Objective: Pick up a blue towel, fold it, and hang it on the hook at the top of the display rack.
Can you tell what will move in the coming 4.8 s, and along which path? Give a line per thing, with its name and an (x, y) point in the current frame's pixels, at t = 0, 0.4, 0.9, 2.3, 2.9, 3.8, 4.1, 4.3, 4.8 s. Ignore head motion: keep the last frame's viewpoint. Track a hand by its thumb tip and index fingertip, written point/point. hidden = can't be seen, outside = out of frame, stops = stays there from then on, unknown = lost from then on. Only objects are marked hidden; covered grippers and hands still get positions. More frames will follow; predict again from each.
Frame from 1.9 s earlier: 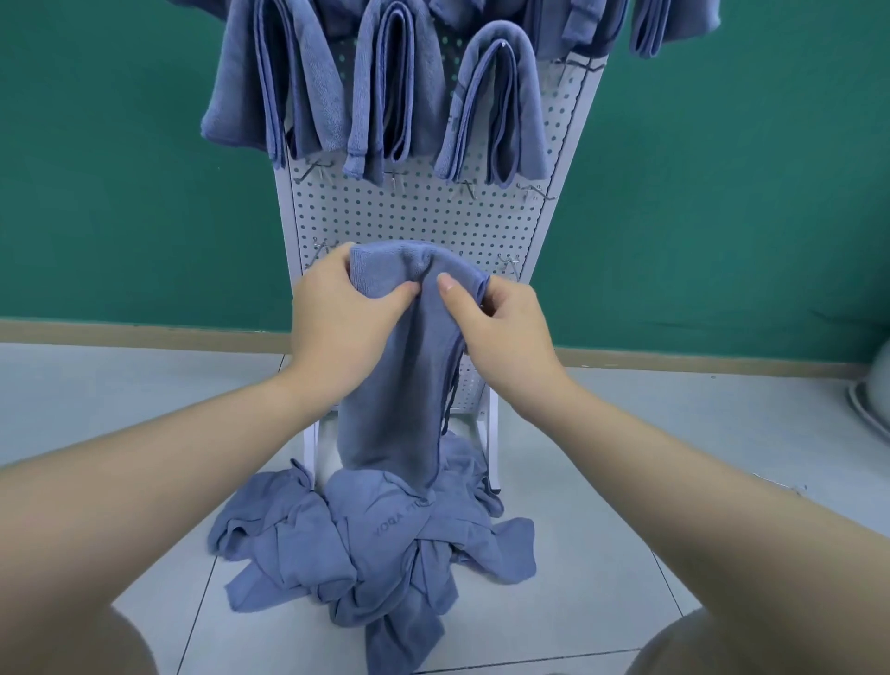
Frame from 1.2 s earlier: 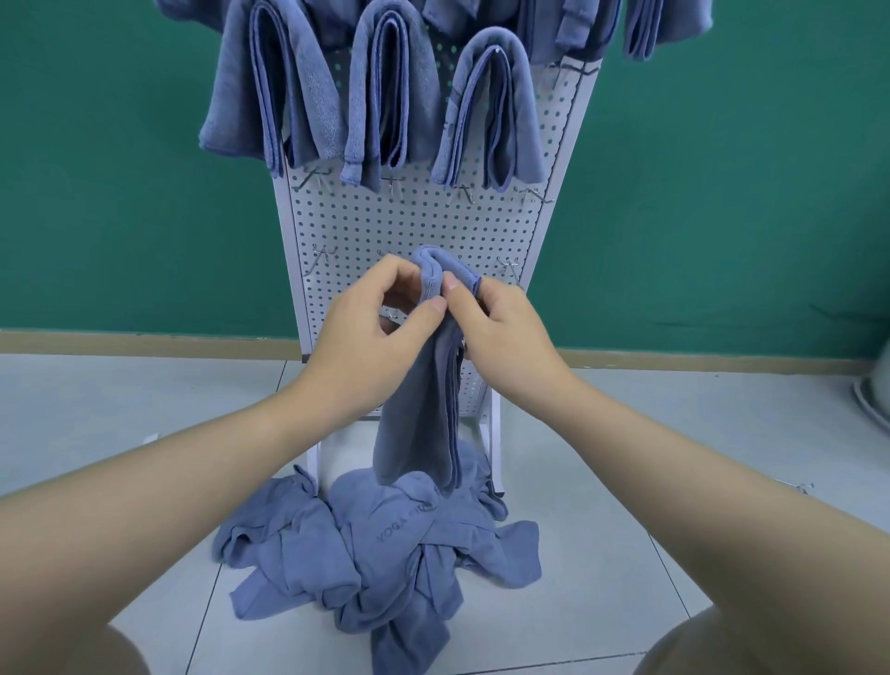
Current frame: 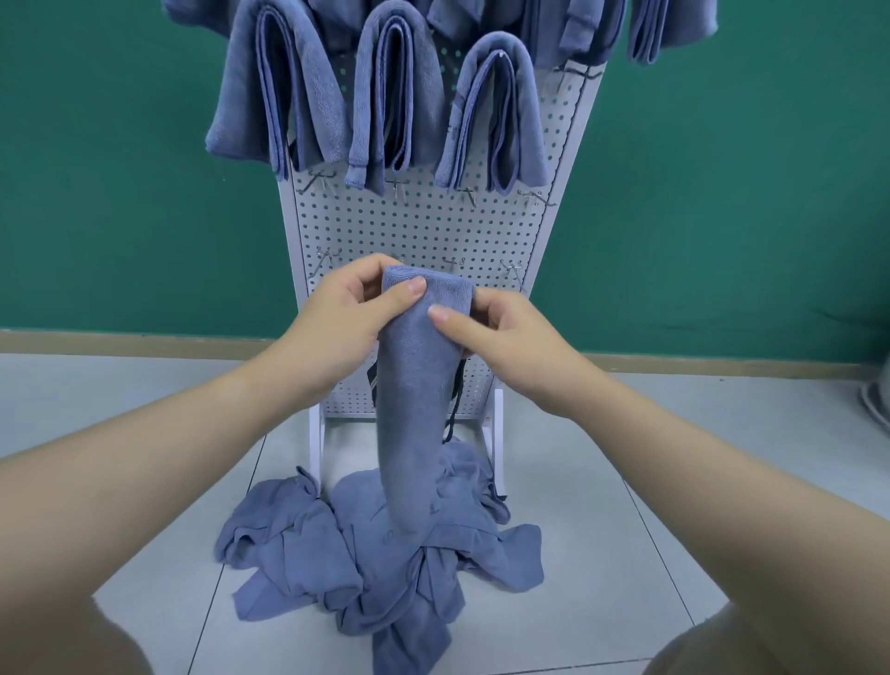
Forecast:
blue towel: (416, 390) (434, 340) (446, 322) (402, 338) (390, 304) (479, 255) (517, 212) (566, 169) (584, 90)
left hand: (418, 284)/(420, 294) (447, 321)/(450, 302) (490, 356)/(467, 336) (411, 332)/(413, 311) (392, 285)/(419, 262) (456, 242)/(458, 190) (511, 205)/(503, 142) (572, 156)/(564, 92) (601, 65)/(617, 29)
right hand: (439, 309)/(425, 311) (454, 249)/(447, 253) (443, 237)/(433, 243) (479, 251)/(482, 269) (423, 316)/(421, 209) (497, 233)/(502, 236) (531, 202)/(541, 212) (590, 160)/(581, 138) (634, 93)/(619, 46)

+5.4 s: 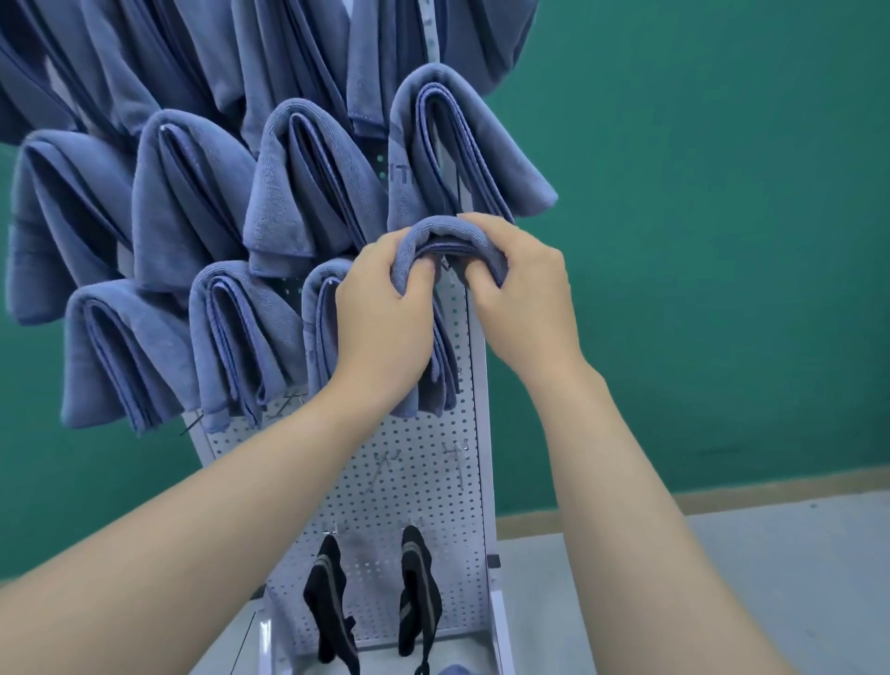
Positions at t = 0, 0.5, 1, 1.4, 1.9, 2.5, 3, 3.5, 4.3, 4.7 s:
blue towel: (448, 257) (449, 278) (447, 278) (449, 309) (464, 317) stops
left hand: (420, 254)/(440, 234) (430, 273)/(452, 264) (428, 269)/(437, 291) (419, 335)/(441, 322) (332, 473)/(342, 425) outside outside outside outside/(209, 596) outside/(251, 666)
right hand: (481, 260)/(452, 219) (463, 278)/(453, 258) (467, 275)/(450, 272) (483, 335)/(474, 340) (487, 433)/(489, 424) outside outside outside (162, 544)/(159, 575) (259, 518)/(273, 542)

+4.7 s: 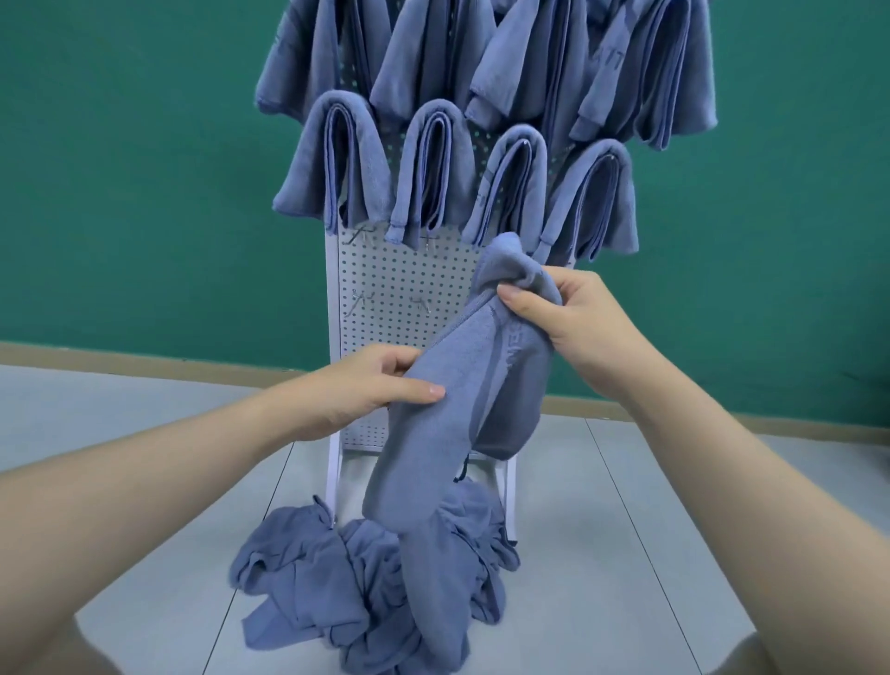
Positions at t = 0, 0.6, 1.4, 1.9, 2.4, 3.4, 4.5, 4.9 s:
blue towel: (459, 411) (456, 412) (411, 433) (410, 414) (417, 414) (429, 445) (439, 434) (445, 432)
left hand: (442, 395)/(448, 386) (417, 424)/(408, 434) (415, 339)/(426, 361) (409, 319)/(420, 338) (415, 327)/(424, 343) (390, 345)/(386, 357) (374, 342)/(387, 344) (367, 345)/(376, 344)
right hand: (501, 289)/(501, 307) (546, 312)/(545, 326) (505, 358)/(504, 347) (443, 397)/(471, 409) (466, 362)/(463, 385) (510, 322)/(513, 374) (541, 326)/(525, 359) (539, 345)/(533, 364)

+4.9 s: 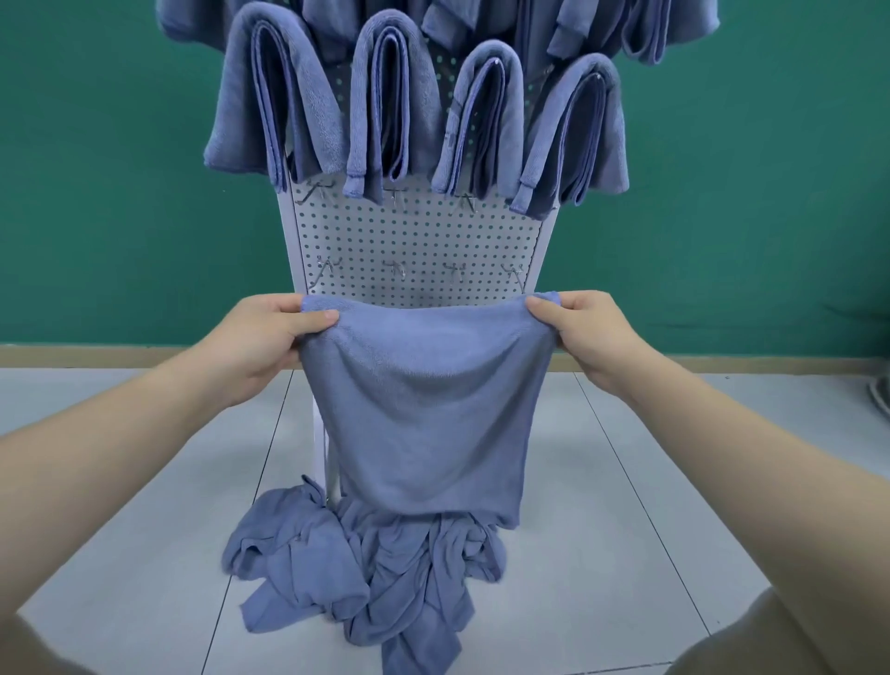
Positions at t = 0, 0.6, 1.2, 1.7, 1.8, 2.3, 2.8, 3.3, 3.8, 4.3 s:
blue towel: (428, 406) (429, 398) (434, 379) (427, 376) (430, 378) (426, 377) (428, 365) (425, 373) (423, 356) (430, 351)
left hand: (335, 317)/(344, 315) (331, 310)/(341, 308) (329, 286)/(340, 294) (318, 271)/(317, 307) (319, 260)/(313, 312) (323, 287)/(333, 279) (310, 264)/(320, 279) (302, 285)/(324, 277) (305, 263)/(314, 269) (294, 253)/(295, 249)
right hand: (525, 303)/(520, 323) (527, 317)/(511, 311) (551, 265)/(527, 293) (540, 281)/(542, 319) (538, 263)/(548, 321) (543, 284)/(528, 293) (552, 263)/(544, 295) (552, 285)/(531, 282) (560, 272)/(547, 279) (575, 259)/(554, 267)

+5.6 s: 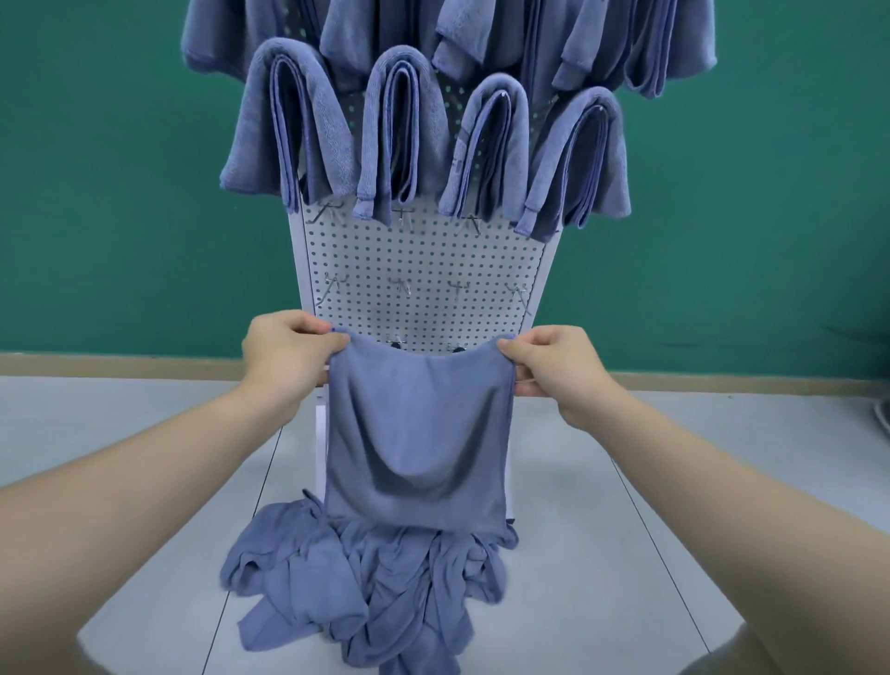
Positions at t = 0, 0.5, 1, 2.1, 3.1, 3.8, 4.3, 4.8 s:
blue towel: (417, 438) (417, 440) (431, 424) (437, 423) (496, 403) (449, 408) (442, 399) (418, 417)
left hand: (341, 342)/(333, 339) (431, 335)/(435, 331) (433, 328)/(441, 314) (412, 385)/(392, 382) (449, 377)/(413, 395) (403, 280)/(409, 277) (431, 318)/(422, 314) (412, 323)/(389, 339)
right hand: (502, 344)/(511, 356) (445, 334)/(438, 342) (452, 320)/(435, 325) (488, 322)/(490, 360) (535, 297)/(532, 324) (500, 296)/(479, 317) (481, 316)/(470, 334) (460, 330)/(456, 357)

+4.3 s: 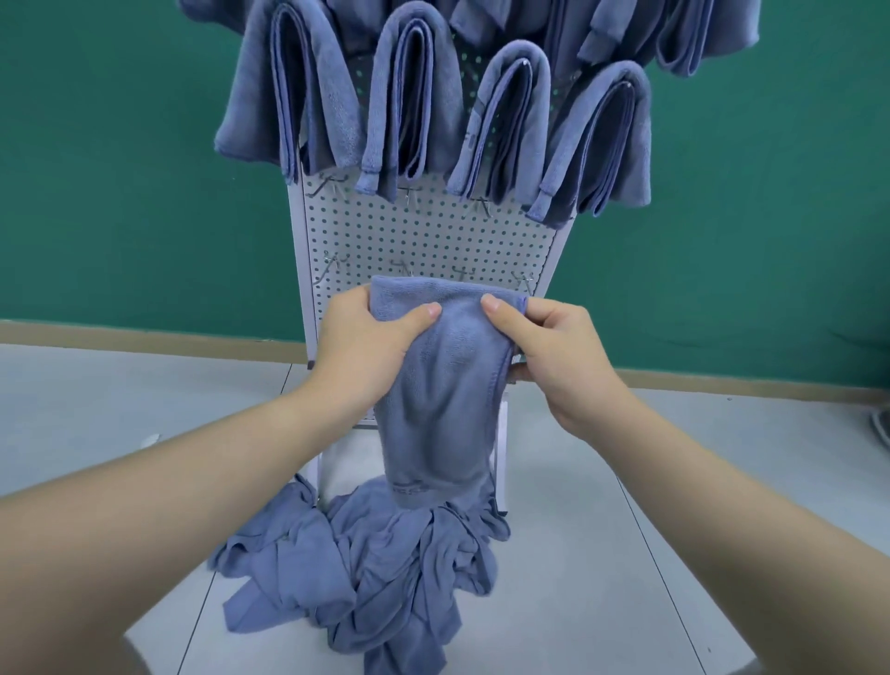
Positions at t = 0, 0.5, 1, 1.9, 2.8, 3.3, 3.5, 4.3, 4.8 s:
blue towel: (442, 390) (417, 407) (427, 404) (452, 387) (466, 373) (466, 371) (468, 363) (527, 331) (500, 344)
left hand: (435, 303)/(426, 299) (415, 307)/(389, 323) (438, 313)/(393, 329) (445, 297)/(475, 291) (480, 332)/(484, 317) (488, 342)/(489, 331) (495, 355)/(487, 350) (485, 488)/(479, 470) (495, 434)/(460, 368)
right hand: (489, 304)/(476, 323) (466, 317)/(459, 346) (467, 306)/(464, 337) (480, 292)/(463, 321) (506, 239)/(489, 283) (475, 271)/(462, 281) (479, 251)/(464, 260) (579, 191)/(550, 200) (528, 223)/(506, 233)

